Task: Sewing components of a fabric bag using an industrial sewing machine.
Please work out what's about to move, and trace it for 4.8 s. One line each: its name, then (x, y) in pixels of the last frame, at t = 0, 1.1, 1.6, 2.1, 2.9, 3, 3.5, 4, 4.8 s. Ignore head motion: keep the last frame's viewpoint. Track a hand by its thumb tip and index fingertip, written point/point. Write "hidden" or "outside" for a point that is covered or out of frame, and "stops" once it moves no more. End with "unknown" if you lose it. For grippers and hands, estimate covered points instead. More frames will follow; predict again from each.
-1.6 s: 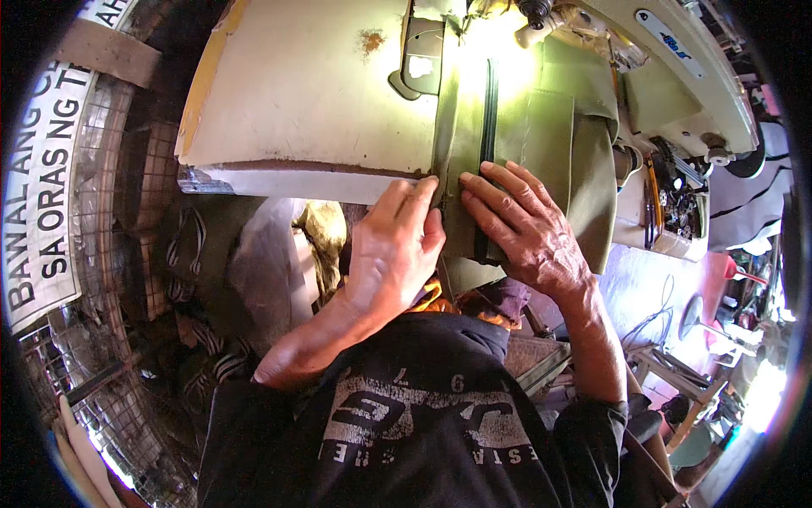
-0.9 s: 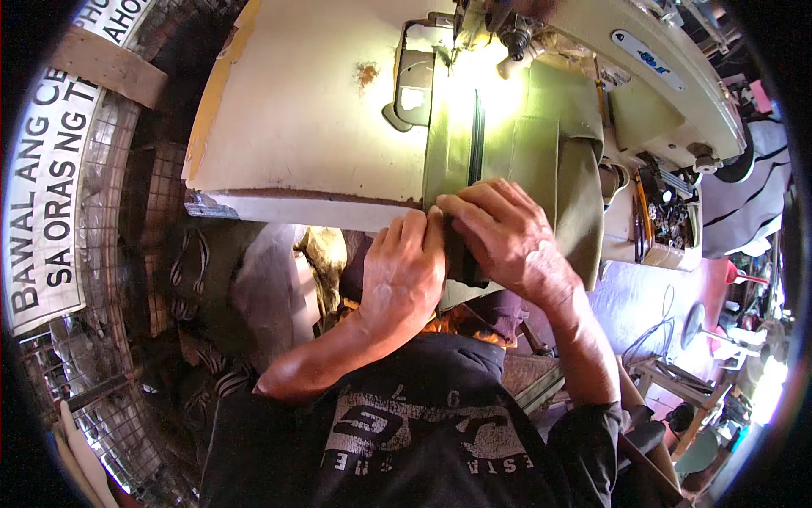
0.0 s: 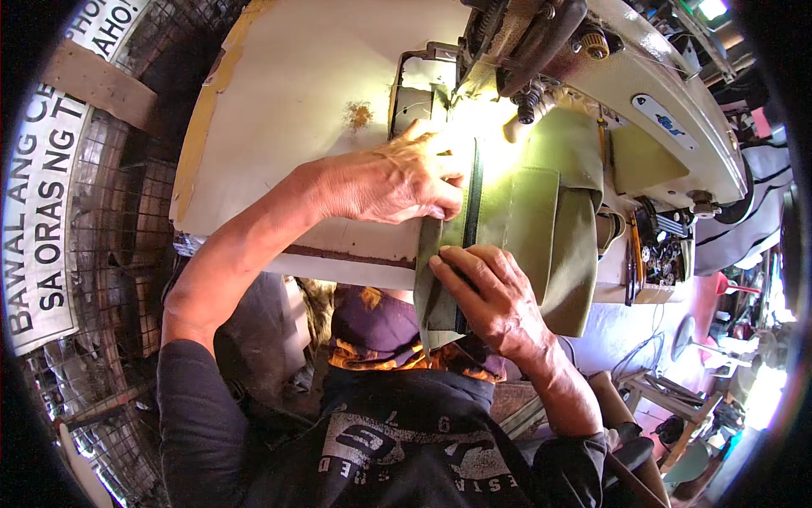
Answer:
olive green zippered fabric bag panel: (505, 213) (509, 206) (509, 206) (503, 207) (510, 211) (509, 212) (508, 209) (504, 206) (506, 195)
left hand: (443, 221)/(441, 213) (435, 203)/(448, 158) (434, 203)/(449, 160) (433, 209)/(449, 150) (426, 203)/(447, 156) (424, 202)/(446, 156) (428, 203)/(434, 151) (437, 205)/(449, 153) (438, 202)/(452, 155)
right hand: (465, 306)/(442, 259) (463, 302)/(439, 255) (464, 301)/(441, 256) (458, 206)/(454, 161) (453, 199)/(465, 160) (453, 199)/(464, 164) (455, 200)/(463, 162) (462, 223)/(457, 182) (464, 211)/(455, 174)

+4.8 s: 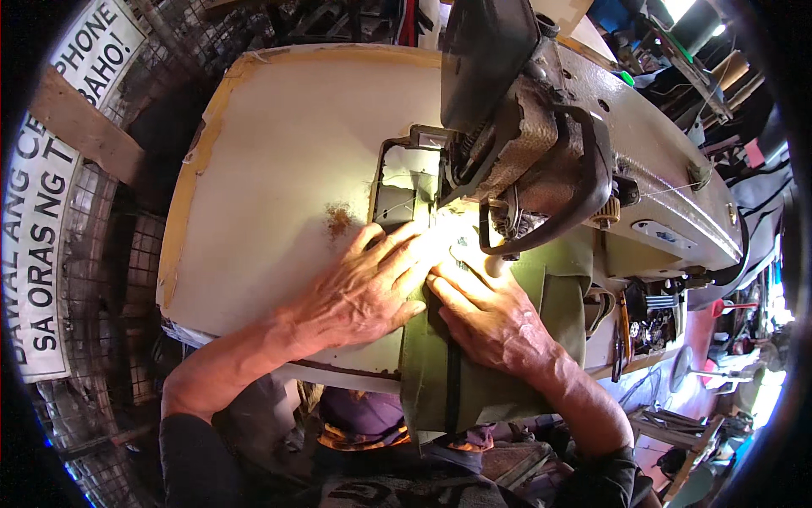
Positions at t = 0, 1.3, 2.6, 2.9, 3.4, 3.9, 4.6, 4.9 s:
olive green zippered fabric bag panel: (490, 298) (493, 281) (496, 270) (498, 282) (501, 296) stops
left hand: (420, 306)/(435, 258) (420, 278)/(428, 246) (411, 280)/(428, 252) (409, 292)/(433, 273) (398, 339)/(424, 318) (400, 326)/(405, 308) (397, 330)/(426, 313) (392, 351)/(425, 326)
right hand: (447, 315)/(438, 279) (456, 285)/(440, 251) (460, 355)/(458, 311) (458, 444)/(460, 419) (439, 432)/(441, 410) (407, 382)/(427, 381) (424, 374)/(426, 377) (420, 374)/(427, 383)

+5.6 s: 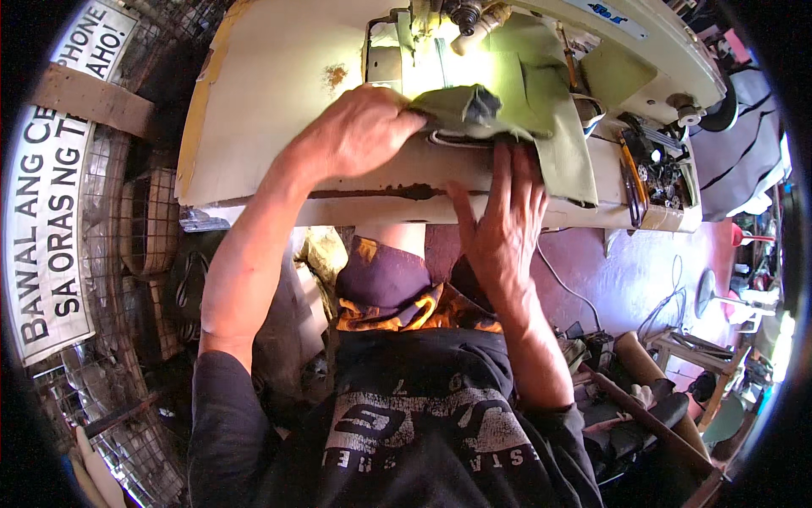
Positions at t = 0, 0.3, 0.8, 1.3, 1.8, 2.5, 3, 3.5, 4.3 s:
olive green zippered fabric bag panel: (492, 91) (493, 86) (488, 104) (481, 107) (486, 106) (488, 108) (489, 111) (487, 109) (489, 119)
left hand: (400, 131)/(408, 126) (411, 117)/(414, 109) (397, 164)/(416, 149) (411, 198)/(425, 150) (409, 191)/(428, 150) (402, 201)/(427, 146) (408, 190)/(429, 151) (410, 195)/(430, 156) (407, 214)/(429, 177)
right hand: (462, 192)/(500, 152) (471, 168)/(470, 135) (552, 175)/(541, 144) (478, 280)/(473, 252) (483, 231)/(472, 195) (489, 214)/(491, 192) (483, 274)/(477, 249) (460, 267)/(455, 238) (421, 238)/(449, 217)

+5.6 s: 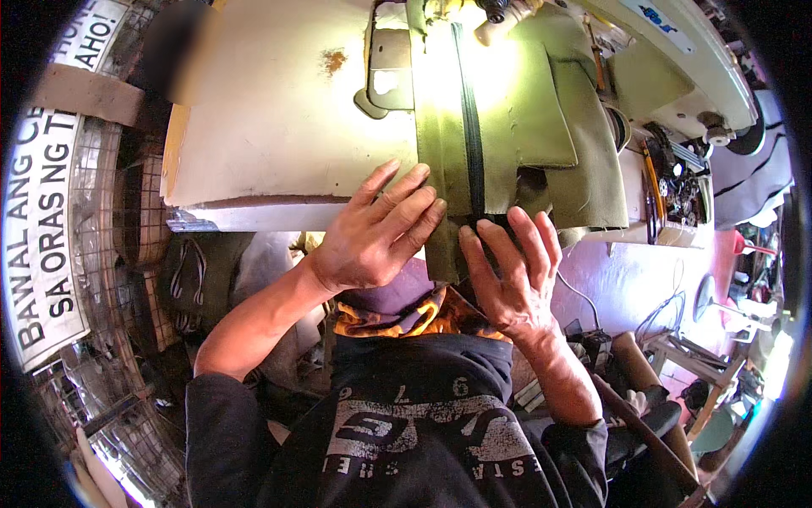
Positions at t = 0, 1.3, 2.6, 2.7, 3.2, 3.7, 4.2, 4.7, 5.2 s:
olive green zippered fabric bag panel: (507, 112) (501, 106) (498, 95) (499, 89) (501, 85) (495, 79) (493, 70) (488, 61) (489, 58)
left hand: (417, 235)/(437, 207) (432, 118)/(436, 87) (431, 123)/(432, 93) (429, 117)/(434, 86) (427, 124)/(427, 94) (414, 131)/(423, 101) (415, 123)/(426, 89) (419, 107)/(433, 73) (415, 102)/(429, 74)
right hand: (477, 274)/(470, 246) (444, 254)/(438, 224) (442, 230)/(441, 199) (441, 220)/(442, 189) (444, 205)/(438, 172) (444, 191)/(436, 152) (444, 167)/(432, 129) unknown

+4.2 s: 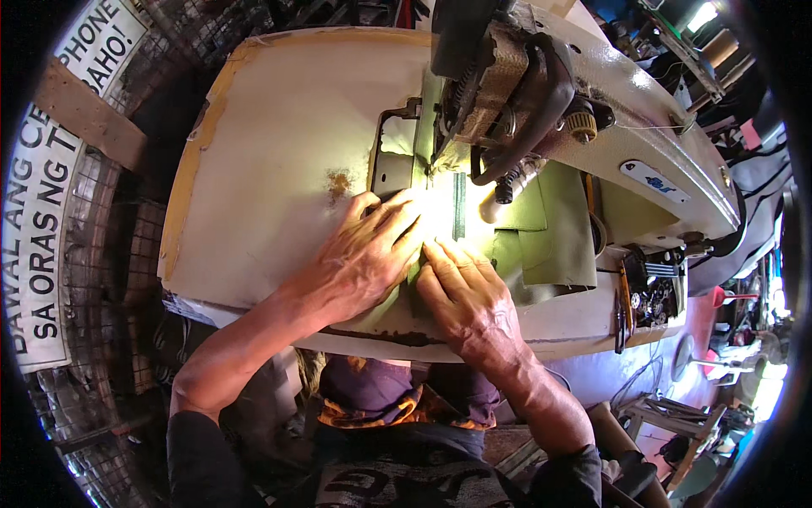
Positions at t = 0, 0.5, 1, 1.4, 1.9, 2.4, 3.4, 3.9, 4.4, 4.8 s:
olive green zippered fabric bag panel: (488, 210) (485, 200) (487, 197) (485, 195) (486, 190) (496, 197) (487, 186) (482, 182) (480, 186) (476, 188)
left hand: (410, 257)/(423, 225) (415, 243)/(432, 209) (412, 237)/(428, 209) (412, 235)/(427, 207) (407, 240)/(427, 208) (419, 274)/(426, 234) (426, 250)/(448, 244) (416, 247)/(426, 229) (414, 259)/(426, 234) (407, 268)/(427, 234)

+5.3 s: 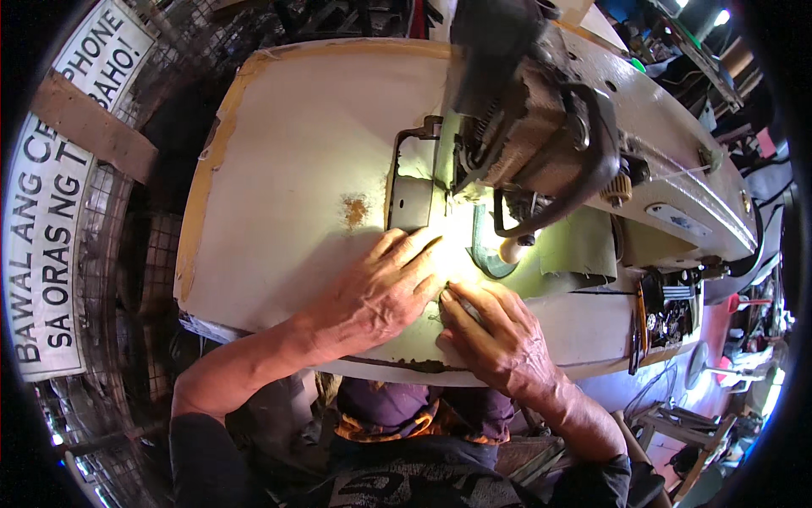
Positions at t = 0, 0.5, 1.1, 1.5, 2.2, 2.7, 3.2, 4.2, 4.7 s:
olive green zippered fabric bag panel: (497, 211) (494, 212) (493, 208) (488, 203) (479, 181) (475, 175) (461, 146) (463, 101) (469, 98)
left hand: (421, 297)/(443, 265) (428, 298)/(445, 263) (422, 284)/(443, 249) (426, 278)/(444, 251) (427, 245)/(441, 232) (428, 226)/(443, 212) (425, 205)/(439, 194) (461, 63)/(460, 48) (451, 60)/(440, 50)
right hand: (452, 338)/(450, 298) (460, 338)/(453, 296) (454, 330)/(451, 277) (453, 326)/(453, 269) (455, 299)/(458, 240) (461, 290)/(465, 231) (592, 326)/(593, 309) (775, 224)/(778, 209) (735, 259)/(741, 250)

